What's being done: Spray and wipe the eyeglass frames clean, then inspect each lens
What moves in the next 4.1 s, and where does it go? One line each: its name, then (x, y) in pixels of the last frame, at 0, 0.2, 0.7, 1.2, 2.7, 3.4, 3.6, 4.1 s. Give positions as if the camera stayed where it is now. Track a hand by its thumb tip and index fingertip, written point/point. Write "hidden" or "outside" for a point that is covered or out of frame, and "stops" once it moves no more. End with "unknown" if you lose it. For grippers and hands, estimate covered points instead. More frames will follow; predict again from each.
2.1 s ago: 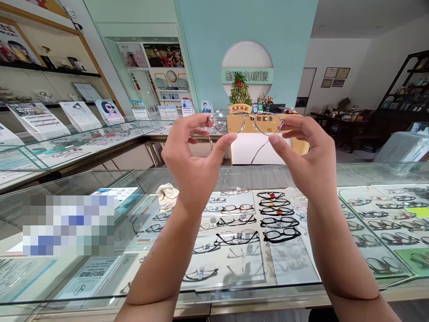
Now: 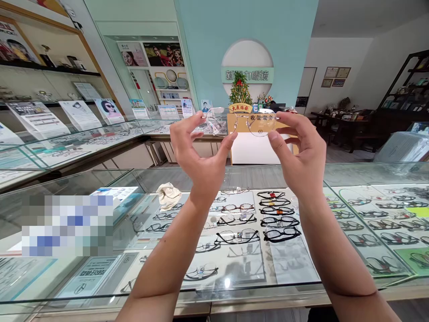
thin metal-rimmed eyeglasses: (242, 121) (243, 122) (247, 125) (250, 124) (248, 125) (244, 125) (246, 130) (246, 131)
left hand: (237, 136)/(204, 115) (241, 139)/(204, 118) (243, 143)/(208, 117) (244, 140)/(215, 117) (244, 140)/(206, 113) (225, 122)/(218, 123) (234, 124)/(238, 134) (245, 132)/(250, 146)
right hand: (272, 135)/(273, 116) (280, 129)/(273, 117) (285, 125)/(277, 123) (289, 123)/(279, 124) (280, 127)/(277, 130) (280, 126)/(273, 128) (256, 142)/(255, 135) (250, 145)/(248, 143)

